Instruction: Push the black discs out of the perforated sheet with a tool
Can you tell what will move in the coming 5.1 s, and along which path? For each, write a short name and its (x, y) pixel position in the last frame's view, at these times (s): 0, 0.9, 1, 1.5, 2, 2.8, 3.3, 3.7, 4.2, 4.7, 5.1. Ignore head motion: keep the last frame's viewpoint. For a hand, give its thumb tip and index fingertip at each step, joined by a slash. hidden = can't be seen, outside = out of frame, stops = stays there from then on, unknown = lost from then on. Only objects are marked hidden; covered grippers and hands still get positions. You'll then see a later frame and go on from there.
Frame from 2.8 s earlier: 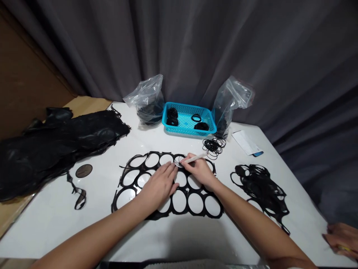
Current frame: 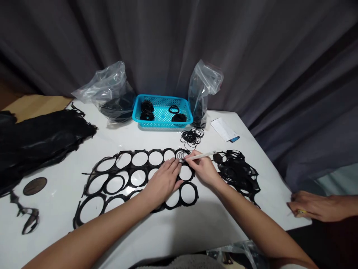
white pen-shaped craft tool: (201, 155) (202, 145) (215, 134) (203, 175) (201, 179) (227, 167) (213, 202) (200, 220) (224, 179) (194, 209) (195, 210)
thin black rubber rings: (182, 155) (194, 142) (203, 134) hidden hidden hidden hidden hidden hidden hidden hidden
thin black rubber rings: hidden hidden hidden (186, 173) (186, 173) (205, 165) hidden hidden hidden hidden hidden
thin black rubber rings: hidden hidden hidden hidden hidden (191, 192) (191, 191) (192, 191) (198, 180) hidden hidden
left hand: (183, 180)/(183, 164) (181, 180)/(181, 166) (181, 179)/(181, 166) (182, 201)/(183, 183) (183, 199)/(183, 182) (184, 209)/(187, 192) (187, 222)/(189, 204) (186, 222)/(190, 204) (183, 241)/(192, 223) (173, 233)/(174, 212) (173, 232)/(174, 212)
right hand: (187, 158)/(187, 161) (201, 144)/(195, 144) (212, 134)/(208, 135) (189, 177)/(190, 181) (188, 179)/(188, 183) (212, 167)/(212, 170) (195, 200)/(193, 202) (194, 204)/(188, 204) (205, 179)/(204, 183) (177, 209)/(176, 211) (178, 210)/(176, 214)

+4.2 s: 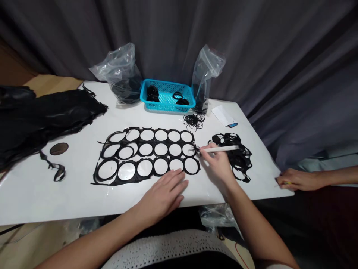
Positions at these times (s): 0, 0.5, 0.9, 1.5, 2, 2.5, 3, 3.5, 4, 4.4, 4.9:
white pen-shaped craft tool: (218, 149) (192, 173) (192, 174) (184, 187) (213, 135) (189, 150) (183, 167) (200, 125) (174, 150) (175, 150) (171, 168)
thin black rubber rings: (176, 166) (176, 167) (176, 167) (176, 167) (197, 139) hidden hidden hidden hidden hidden hidden
thin black rubber rings: hidden hidden hidden hidden (174, 152) (175, 150) (175, 150) (184, 131) hidden hidden hidden
left hand: (182, 194)/(189, 182) (173, 192)/(174, 177) (173, 191)/(174, 177) (173, 190)/(174, 178) (173, 188)/(175, 177) (175, 175)/(173, 160) (174, 176)/(174, 161) (170, 178)/(171, 162) (162, 176)/(160, 162) stops
right hand: (202, 150)/(201, 153) (177, 173)/(176, 175) (178, 174)/(176, 177) (177, 179)/(173, 181) (201, 135)/(203, 140) (177, 155)/(177, 156) (176, 162)/(172, 164) (187, 127)/(193, 132) (162, 156)/(165, 158) (162, 156)/(164, 160) (161, 163)/(160, 165)

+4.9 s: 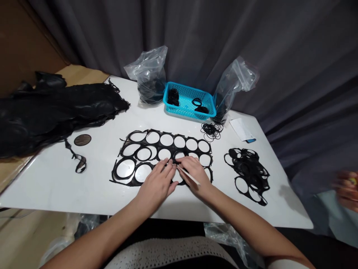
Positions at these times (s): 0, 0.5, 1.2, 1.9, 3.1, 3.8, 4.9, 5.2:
white pen-shaped craft tool: (189, 175) (194, 164) (191, 168) (193, 166) (204, 102) (200, 95) (181, 152) (181, 185)
black rubber ring: (180, 157) (179, 158) (179, 157) (180, 157) (185, 109) (193, 101) hidden hidden
left hand: (177, 180)/(176, 166) (176, 181)/(176, 166) (175, 180)/(176, 167) (174, 179)/(177, 166) (163, 179)/(170, 165) (155, 169)/(162, 169) (141, 175)/(142, 164) (137, 178)/(140, 163)
right hand: (179, 168)/(177, 171) (180, 164)/(184, 168) (179, 165)/(182, 169) (180, 164)/(182, 169) (188, 105)/(196, 107) (193, 100)/(198, 98) (166, 154)/(168, 160) (165, 177)/(167, 185)

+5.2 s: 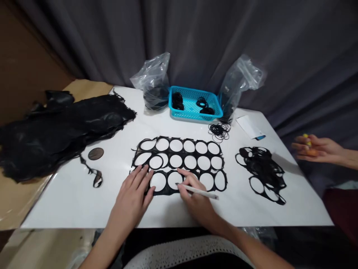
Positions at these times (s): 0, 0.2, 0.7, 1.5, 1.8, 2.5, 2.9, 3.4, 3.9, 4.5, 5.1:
white pen-shaped craft tool: (199, 191) (189, 199) (201, 202) (190, 176) (173, 166) (171, 168) (169, 168) (176, 154) (202, 113) (180, 95) (183, 191)
thin black rubber ring: hidden hidden hidden (155, 164) (153, 164) (153, 164) (153, 163) (162, 147) (176, 129) hidden hidden
left hand: (154, 187)/(154, 172) (154, 185)/(154, 169) (155, 186)/(154, 169) (144, 191)/(149, 181) (154, 187)/(155, 174) (153, 185)/(155, 173) (153, 185)/(155, 173) (153, 185)/(155, 174) (144, 185)/(149, 178) (132, 174)/(134, 176) (139, 178)/(138, 178)
right hand: (181, 184)/(185, 192) (177, 187)/(177, 194) (187, 186)/(185, 189) (172, 169)/(172, 174) (159, 169)/(160, 174) (157, 171)/(159, 175) (156, 170)/(159, 175) (171, 148)/(167, 150) (182, 118)/(188, 122) (175, 103)/(177, 104) (182, 177)/(177, 182)

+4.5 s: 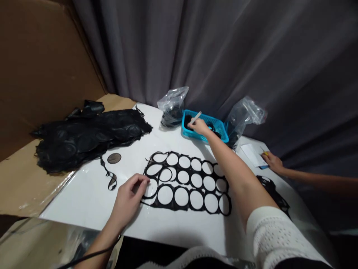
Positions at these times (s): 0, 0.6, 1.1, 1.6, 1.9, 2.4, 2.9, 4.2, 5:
white pen-shaped craft tool: (195, 118) (191, 209) (211, 221) (228, 239) (234, 224) (220, 228) (206, 232) (199, 198) (225, 166)
thin black rubber rings: hidden hidden hidden hidden (200, 199) (200, 199) (201, 198) (182, 195) (208, 165)
left hand: (148, 181)/(148, 184) (153, 186)/(151, 187) (155, 190)/(154, 190) (180, 241)/(191, 220) (190, 239)/(197, 218) (197, 241)/(201, 220) (199, 241)/(202, 221) (183, 234)/(189, 220) (182, 237)/(187, 223)
right hand: (189, 124)/(192, 125) (191, 193)/(185, 198) (195, 201)/(190, 204) (209, 217)/(206, 221) (215, 211)/(214, 213) unknown

